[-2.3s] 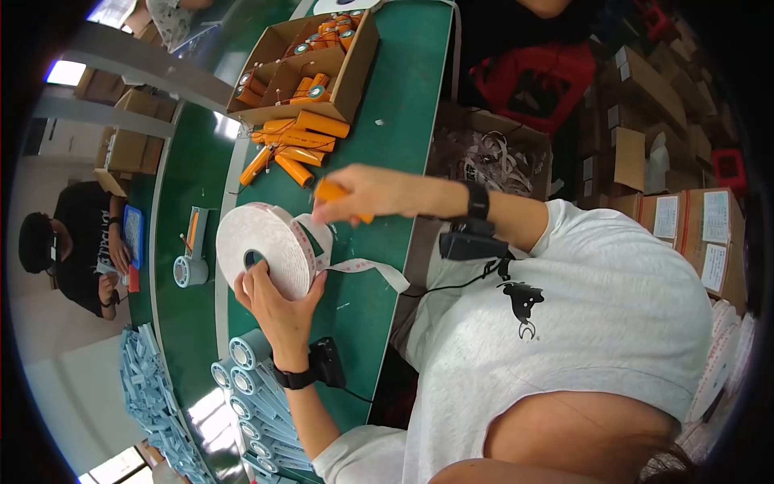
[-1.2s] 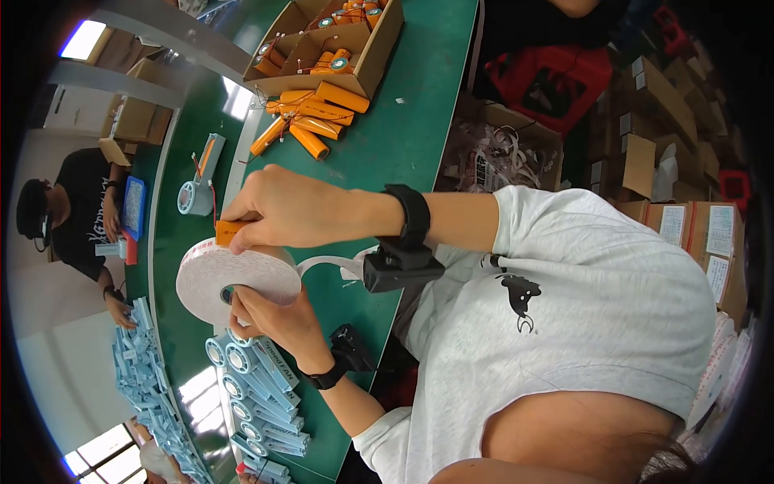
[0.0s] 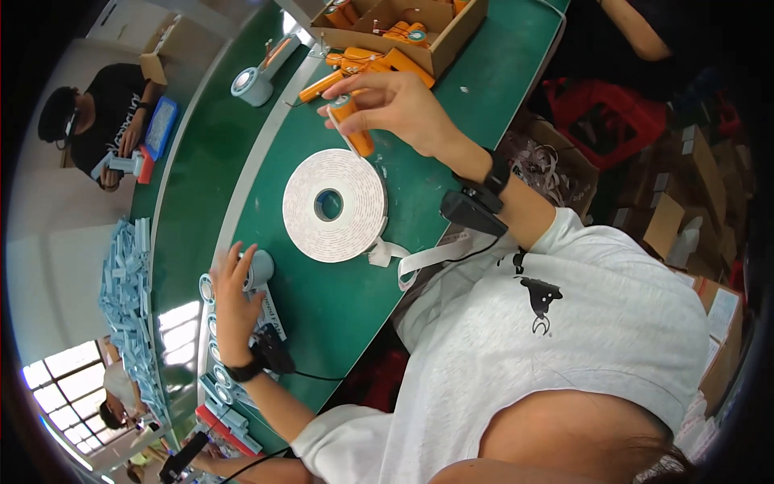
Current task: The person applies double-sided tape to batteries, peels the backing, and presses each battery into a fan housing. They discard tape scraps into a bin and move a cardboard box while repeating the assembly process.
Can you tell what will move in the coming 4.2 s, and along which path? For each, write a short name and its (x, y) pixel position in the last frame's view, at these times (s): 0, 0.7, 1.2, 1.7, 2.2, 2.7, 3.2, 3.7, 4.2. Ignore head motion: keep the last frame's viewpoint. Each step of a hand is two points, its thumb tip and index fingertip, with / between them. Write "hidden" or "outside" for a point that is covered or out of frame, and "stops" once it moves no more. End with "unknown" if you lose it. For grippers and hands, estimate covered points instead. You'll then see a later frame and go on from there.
orange battery: (352, 126) (326, 260) (323, 257) (333, 246) (318, 251) (267, 228) (306, 247) stops
light blue fan housing: (259, 281) (293, 266) (293, 264) (297, 258) (287, 253) (299, 253) (291, 247) (285, 246) (281, 253)
left hand: (240, 287)/(235, 251) (318, 281)/(314, 269) (303, 261)/(297, 261) (292, 258)/(284, 243) (283, 255)/(279, 258) (280, 261)/(276, 252) (283, 250)/(279, 243) (279, 245)/(279, 237) (281, 246)/(284, 242)
right hand: (345, 134)/(327, 102) (318, 259)/(301, 242) (336, 265)/(324, 256) (330, 251)/(312, 239) (327, 260)/(308, 255) (284, 256)/(260, 243) (320, 249)/(316, 249) (314, 250)/(304, 249) (314, 256)/(306, 240)

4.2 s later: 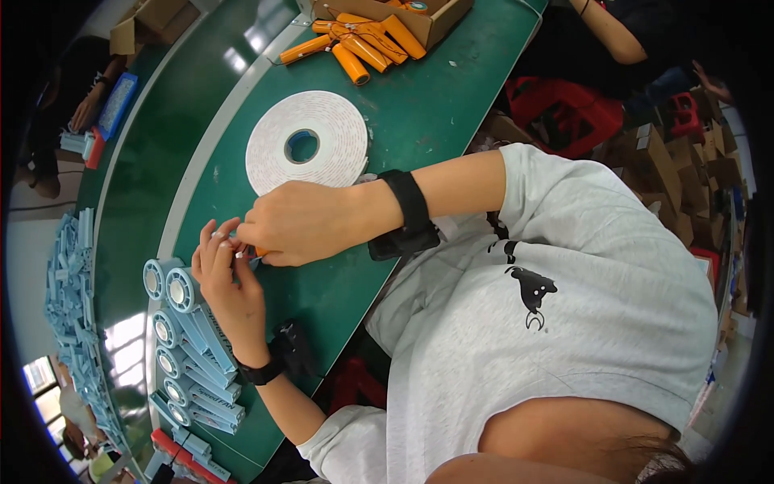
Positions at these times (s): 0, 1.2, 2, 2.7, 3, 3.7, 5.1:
white double-sided tape roll: (306, 145) (306, 145) (306, 145) (306, 145) (306, 145) (301, 155) (187, 203)
orange battery: (261, 252) hidden hidden (297, 225) (180, 209) hidden (253, 13)
orange battery: (306, 48) (306, 48) (306, 48) (306, 48) (295, 46) (269, 41) (241, 137)
light blue fan housing: (242, 250) (248, 251) (236, 244) (251, 246) (161, 226) (244, 21) (244, 21)
tape backing strip: (396, 205) (396, 205) (396, 205) (396, 205) (396, 205) (396, 205) (324, 214)
left hand: (239, 246)/(241, 243) (242, 243)/(244, 238) (237, 246)/(244, 242) (243, 274)/(218, 232) (145, 260)/(124, 218) (301, 236)/(274, 177) (256, 224)/(177, 222)
right hand: (275, 259)/(266, 239) (288, 231)/(285, 220) (302, 236)/(299, 224) (274, 255)/(260, 237) (256, 115)/(254, 96) (249, 58)/(239, 59) (221, 149)/(208, 118)

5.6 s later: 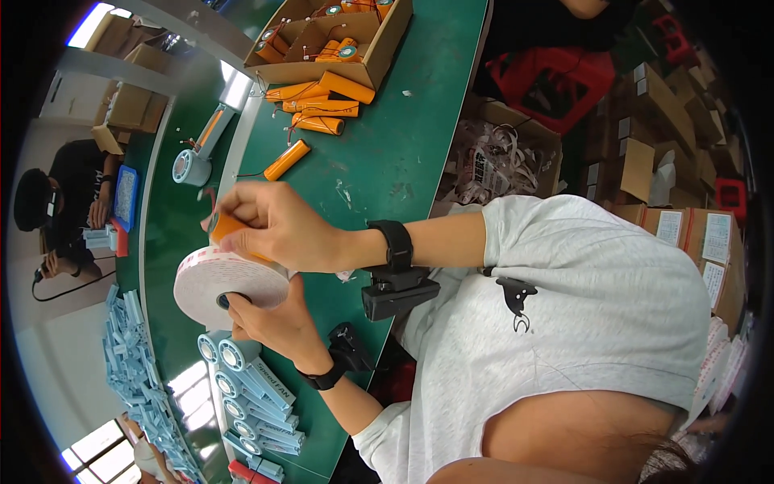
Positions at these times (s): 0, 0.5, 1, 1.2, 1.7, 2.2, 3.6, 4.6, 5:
white double-sided tape roll: (230, 288) (273, 262) (272, 252) (272, 252) (272, 252) (272, 252) (272, 252) (272, 252) (275, 243)
orange battery: (239, 238) (256, 73) (261, 194) (261, 307) (262, 368) hidden hidden (174, 236) (192, 167)
orange battery: (287, 160) (287, 160) (287, 160) (287, 160) (287, 160) (287, 160) (287, 160) (275, 183) (329, 176)
light blue fan housing: (248, 363) (248, 363) (256, 361) (291, 344) (276, 334) (292, 339) (269, 347) (170, 250) (185, 188)
tape backing strip: (344, 263) (361, 252) (378, 249) stops
left hand: (291, 275)/(229, 285) (315, 257)/(276, 246) (235, 380)/(227, 340) (277, 364)/(258, 326) (303, 339)/(296, 328) (304, 331)/(296, 328) (278, 326)/(275, 327) (178, 268)/(159, 255) (323, 291)/(276, 257)
right hand: (224, 250)/(216, 227) (263, 52)/(262, 44) (274, 197)/(238, 180) (294, 288)/(255, 287) (306, 335)/(277, 340) (318, 332)/(300, 329) (337, 292)/(326, 299) (281, 180)/(266, 168) (315, 204)/(318, 184)

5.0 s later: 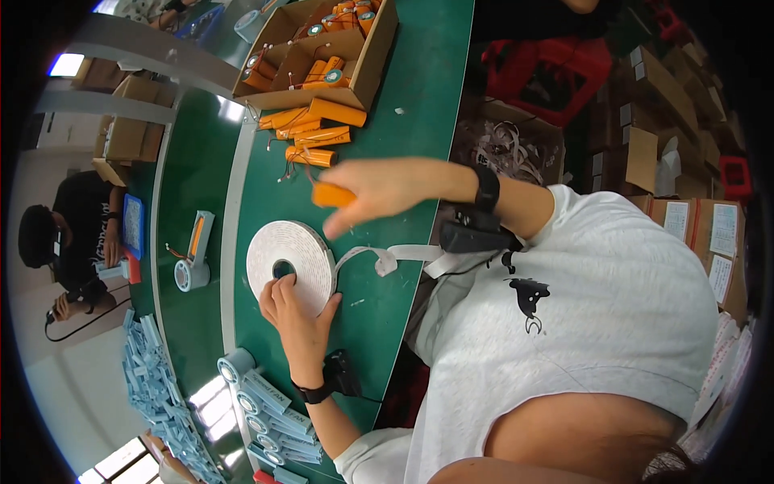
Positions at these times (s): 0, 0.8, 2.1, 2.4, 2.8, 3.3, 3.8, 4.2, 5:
white double-sided tape roll: (290, 267) (248, 280) (286, 276) (292, 262) stops
orange battery: (335, 195) (273, 226) hidden (263, 245) (263, 334) (229, 424) (249, 408) (275, 380) (319, 332)
light blue fan housing: (247, 375) (247, 375) (247, 375) (251, 367) (288, 353) (303, 349) (284, 360) stops
tape backing strip: (387, 258) (359, 282) (364, 229) stops
left hand: (340, 304)/(291, 276) (299, 276)/(249, 281) (319, 283)/(268, 269) (243, 360)/(219, 347) (277, 345)/(253, 351) (315, 354)/(301, 337) (317, 342)/(307, 337) (313, 342)/(306, 343) (309, 343)/(280, 332)
right hand: (324, 224)/(324, 203) (251, 239)/(257, 235) (210, 68)/(202, 54) (264, 210)/(244, 199) (302, 287)/(280, 288) (313, 325)/(294, 344) (325, 341)/(313, 343) (337, 332)/(326, 330) (328, 316)/(324, 315)

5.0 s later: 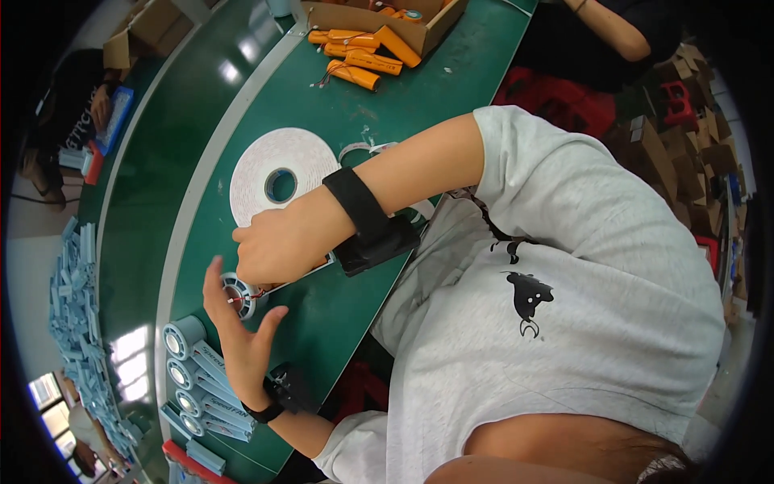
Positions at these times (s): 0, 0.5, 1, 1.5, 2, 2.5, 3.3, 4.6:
white double-sided tape roll: (284, 181) (284, 181) (256, 196) (138, 275) (202, 213) (189, 232) (193, 230) (249, 228)
orange battery: (317, 261) (135, 161) (173, 101) (173, 101) (173, 101) (173, 101) (173, 101) hidden
orange battery: (353, 75) (313, 103) (276, 133) (340, 198) (244, 149) (248, 159) (190, 196) (322, 76)
light blue fan housing: (248, 294) (130, 180) (163, 130) (163, 130) (163, 130) (163, 130) (163, 130) hidden
tape backing strip: (381, 173) (381, 173) (381, 173) (359, 242) (357, 220) stops
left hand: (258, 297)/(228, 274) (129, 209)/(112, 200) (290, 256)/(244, 211) (193, 240)/(148, 252) (250, 233)/(175, 229) (240, 236)/(167, 243) (251, 236)/(190, 241) (192, 336)/(171, 322)
right hand: (287, 271)/(281, 270) (331, 91)/(333, 83) (297, 138)/(286, 123) (351, 220)/(357, 207) (237, 197)/(241, 170) (242, 202)/(252, 172) (187, 218)/(198, 203) (341, 99)/(283, 76)

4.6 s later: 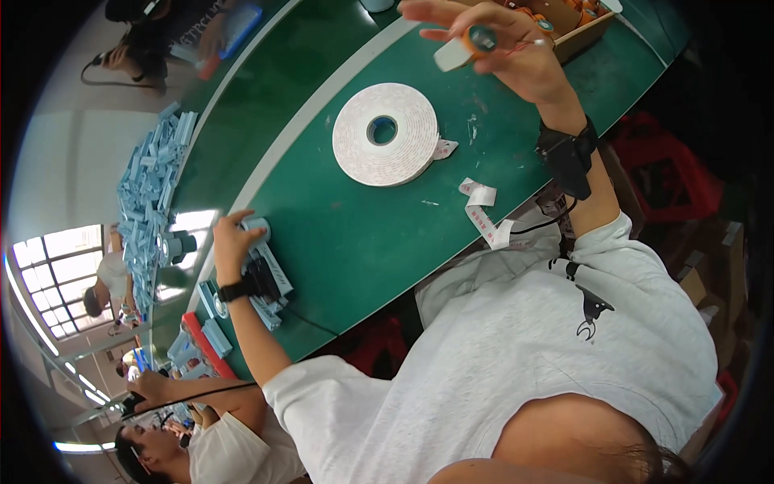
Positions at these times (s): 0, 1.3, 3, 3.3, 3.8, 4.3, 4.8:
white double-sided tape roll: (385, 133) (385, 133) (362, 120) (344, 110) (409, 90) stops
orange battery: (480, 40) hidden outside stops
orange battery: hidden hidden (515, 17) (421, 79) (486, 134) (497, 147) (499, 136)
light blue fan housing: (261, 244) (324, 217) outside stops
pair of light blue fan housings: (177, 247) (177, 247) (177, 247) (177, 247) (285, 66) (252, 237) (253, 255)
left hand: (264, 229)/(248, 211) (336, 214)/(333, 213) (390, 165)/(350, 120) (392, 164)/(346, 114) (293, 100)/(269, 64) (269, 255)/(235, 248) (201, 188)/(187, 179)
right hand: (499, 61)/(456, 24) (374, 219)/(372, 214) (488, 25)/(491, 7) (398, 101)/(418, 97) (481, 152)/(484, 137) (488, 166)/(493, 153) (487, 156)/(499, 146)

